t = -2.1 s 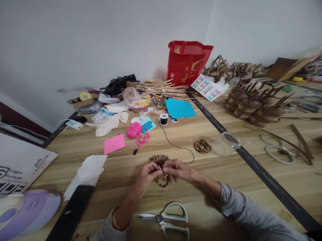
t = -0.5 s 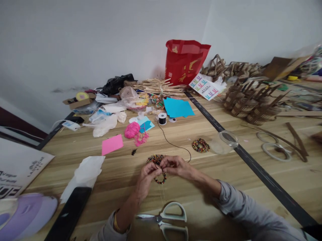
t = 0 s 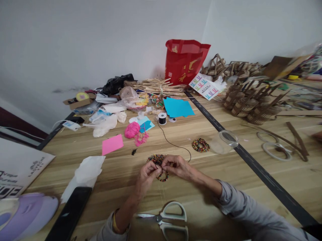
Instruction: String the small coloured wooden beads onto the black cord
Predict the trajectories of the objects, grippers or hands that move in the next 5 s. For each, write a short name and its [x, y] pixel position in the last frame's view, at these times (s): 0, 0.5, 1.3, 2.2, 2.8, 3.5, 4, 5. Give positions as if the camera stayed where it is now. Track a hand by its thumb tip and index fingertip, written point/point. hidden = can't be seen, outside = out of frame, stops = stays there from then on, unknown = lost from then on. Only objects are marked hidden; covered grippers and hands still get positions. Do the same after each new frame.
left hand: [162, 169]/[159, 171] [161, 169]/[158, 170] [163, 172]/[160, 171] [164, 174]/[160, 174] [161, 172]/[162, 177] [161, 173]/[161, 177] [164, 176]/[165, 180] [165, 173]/[162, 176]

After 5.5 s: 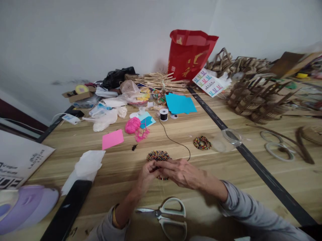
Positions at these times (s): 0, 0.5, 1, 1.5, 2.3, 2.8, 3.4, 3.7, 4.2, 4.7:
coloured wooden bead bracelet: [162, 176] [161, 180] stops
black cord: [185, 146] [185, 146] [185, 146] [185, 146] [184, 146] [177, 145] [181, 148] stops
left hand: [165, 171]/[162, 168] [166, 171]/[160, 166] [166, 173]/[162, 170] [167, 172]/[166, 175] [167, 173]/[165, 175] [165, 172]/[163, 174] [164, 171]/[164, 173] stops
right hand: [166, 175]/[159, 173] [168, 177]/[161, 178] [168, 176]/[161, 176] [168, 175]/[162, 174] [167, 171]/[163, 173] [181, 158]/[178, 154] [164, 170]/[163, 172] stops

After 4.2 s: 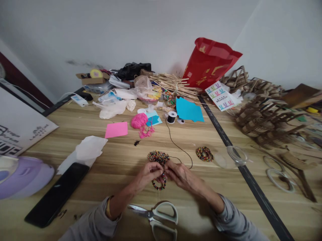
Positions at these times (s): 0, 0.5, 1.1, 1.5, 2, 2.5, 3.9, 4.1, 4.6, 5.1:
left hand: [167, 172]/[164, 174] [165, 171]/[163, 173] [167, 172]/[164, 173] [167, 172]/[162, 173] [166, 169]/[161, 170] [165, 168]/[161, 170] [162, 169]/[163, 170] stops

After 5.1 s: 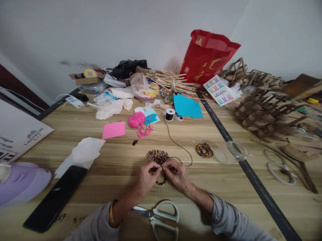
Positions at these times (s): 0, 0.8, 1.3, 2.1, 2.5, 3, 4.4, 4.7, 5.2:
left hand: [159, 168]/[161, 171] [160, 168]/[161, 172] [161, 170]/[162, 173] [161, 170]/[163, 172] [162, 171]/[163, 172] [159, 171]/[161, 175] [162, 166]/[161, 169] [165, 171]/[164, 173] [165, 172]/[164, 173]

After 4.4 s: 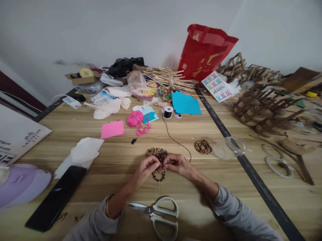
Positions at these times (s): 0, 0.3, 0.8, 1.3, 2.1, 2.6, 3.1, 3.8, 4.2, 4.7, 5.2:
left hand: [160, 163]/[160, 167] [164, 168]/[163, 170] [164, 169]/[162, 170] [163, 171]/[162, 173] [161, 164]/[159, 166] [162, 164]/[159, 166] [161, 167]/[159, 167] [161, 165]/[158, 165] [161, 164]/[159, 166] [159, 164]/[157, 168] [158, 161]/[155, 166]

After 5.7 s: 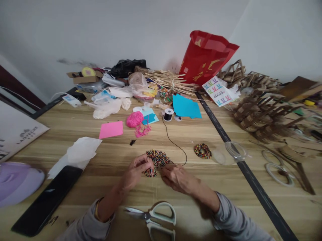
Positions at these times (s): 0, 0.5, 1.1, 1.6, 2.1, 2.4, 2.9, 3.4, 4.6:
coloured wooden bead bracelet: [149, 172] [147, 167] [154, 175] [155, 178] [159, 174] [158, 176] [161, 176] [152, 185] [152, 184]
left hand: [152, 164]/[149, 170] [149, 161]/[146, 166] [156, 169]/[154, 173] [159, 176]/[157, 175] [162, 170]/[158, 175] [162, 169]/[157, 173] [163, 177]/[161, 172] [162, 178]/[159, 178] [162, 176]/[160, 178]
right hand: [164, 176]/[164, 178] [151, 198]/[146, 179] [163, 179]/[164, 177] [162, 178]/[160, 179] [165, 178]/[162, 181] [163, 181]/[161, 183] [166, 173]/[164, 176] [166, 172]/[159, 161] [172, 168]/[163, 161]

